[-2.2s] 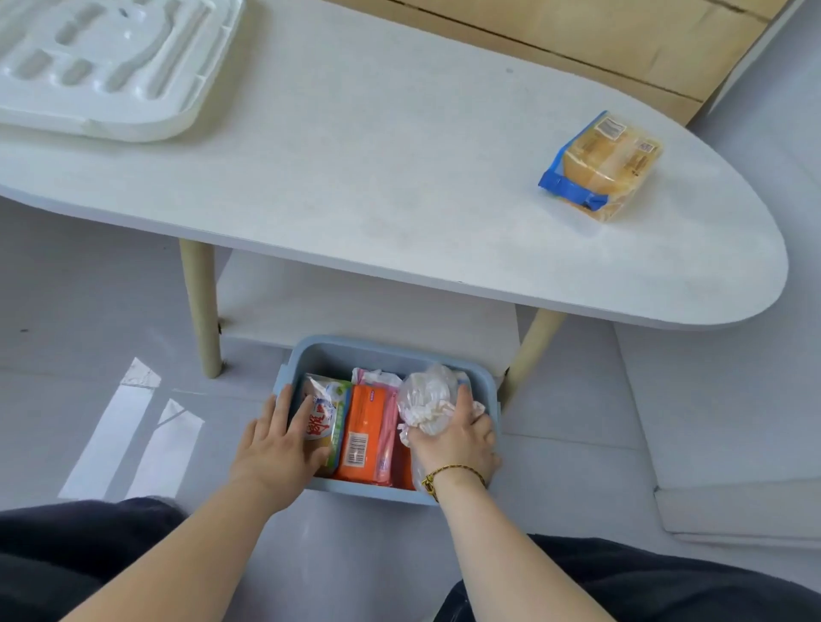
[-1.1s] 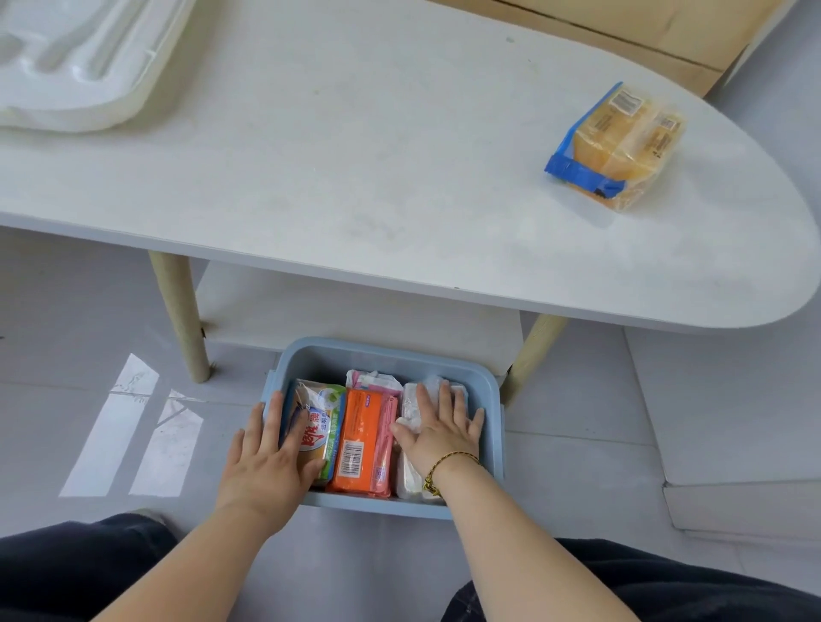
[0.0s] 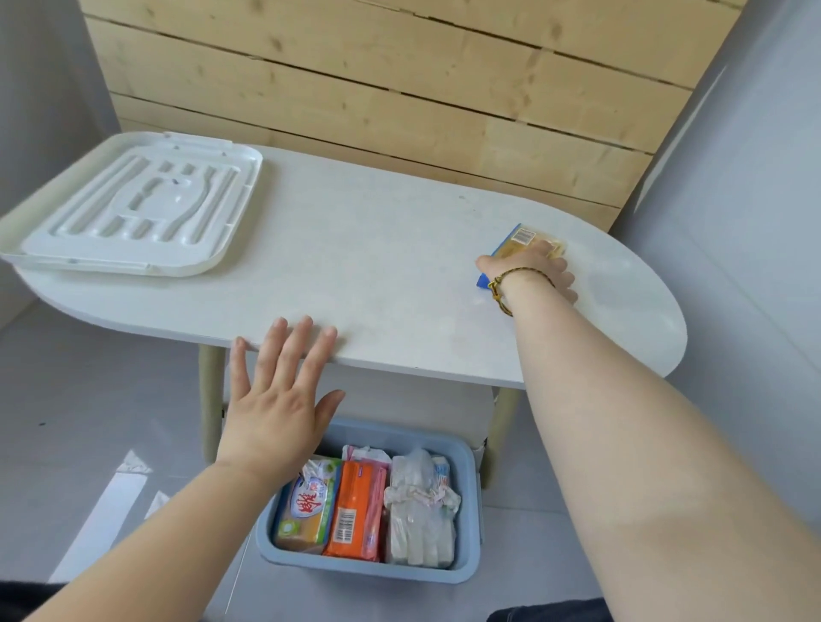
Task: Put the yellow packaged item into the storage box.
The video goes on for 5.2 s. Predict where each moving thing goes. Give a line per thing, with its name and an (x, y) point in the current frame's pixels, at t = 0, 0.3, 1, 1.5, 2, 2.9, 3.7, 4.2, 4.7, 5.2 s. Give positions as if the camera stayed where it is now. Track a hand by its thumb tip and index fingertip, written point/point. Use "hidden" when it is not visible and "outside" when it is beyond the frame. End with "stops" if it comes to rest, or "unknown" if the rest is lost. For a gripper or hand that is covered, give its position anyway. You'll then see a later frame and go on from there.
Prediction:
yellow and blue package: (523, 257) (505, 260) (378, 462) (358, 462) (360, 496) (362, 499) (370, 469) (337, 451) (330, 440) (341, 436)
left hand: (344, 367)/(316, 342) (344, 373)/(321, 340) (267, 469)/(262, 430) (303, 485)/(298, 446) (351, 465)/(334, 428) (331, 459)/(319, 429) (294, 496)/(267, 442) (295, 494)/(266, 441) (323, 463)/(328, 422) (318, 462)/(325, 410)
right hand: (481, 258)/(542, 249) (482, 270)/(521, 243) (396, 515)/(378, 429) (372, 494)/(357, 436) (355, 491)/(368, 459) (363, 490)/(387, 447) (352, 516)/(373, 441) (355, 465)/(333, 434) (351, 468)/(343, 418) (365, 464)/(352, 409)

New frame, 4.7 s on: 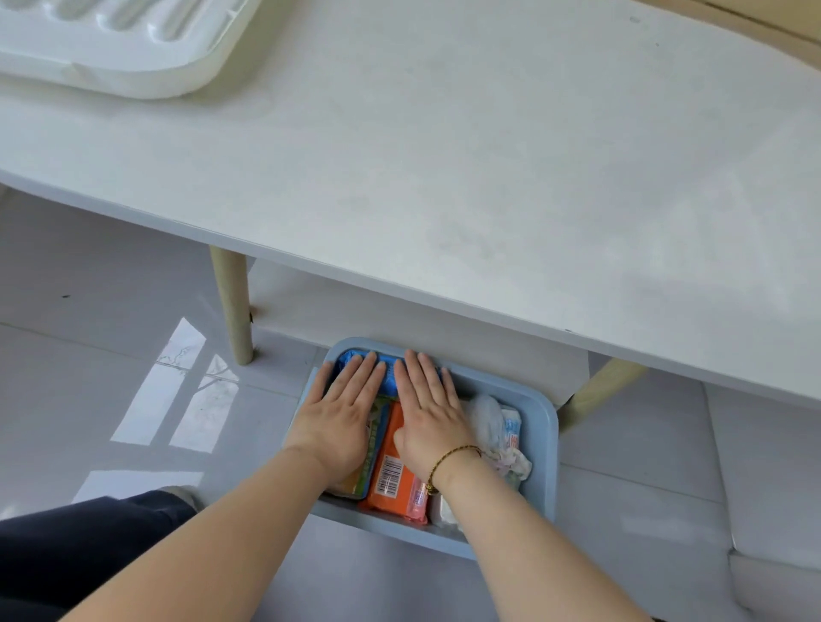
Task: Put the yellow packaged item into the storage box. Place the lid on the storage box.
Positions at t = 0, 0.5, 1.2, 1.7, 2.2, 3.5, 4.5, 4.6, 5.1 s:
white plastic box lid: (109, 23) (109, 23) (109, 23) outside outside (365, 471) (424, 443) stops
left hand: (369, 402)/(379, 355) (362, 403)/(377, 340) outside (13, 260)/outside unknown
right hand: (402, 410)/(398, 349) (421, 412)/(411, 342) (198, 157)/(173, 101) (124, 22)/(135, 36) outside (482, 550)/(485, 527) (536, 479)/(557, 453) (532, 476)/(566, 465) (530, 483)/(543, 476)

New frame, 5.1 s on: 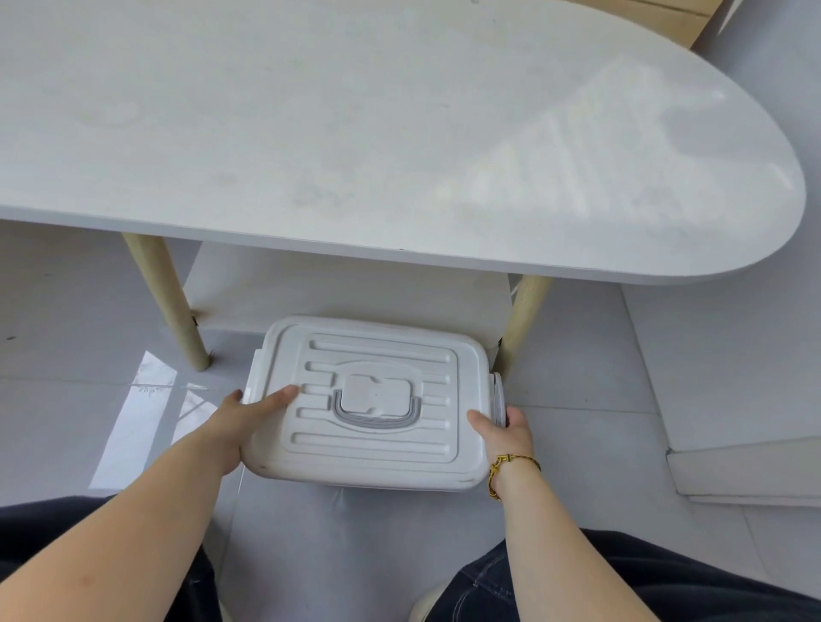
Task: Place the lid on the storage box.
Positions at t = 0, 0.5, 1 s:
left hand: (296, 391)/(272, 397) (276, 378)/(268, 376) (266, 378)/(266, 387)
right hand: (469, 416)/(483, 410) (476, 410)/(489, 394) (476, 408)/(491, 386)

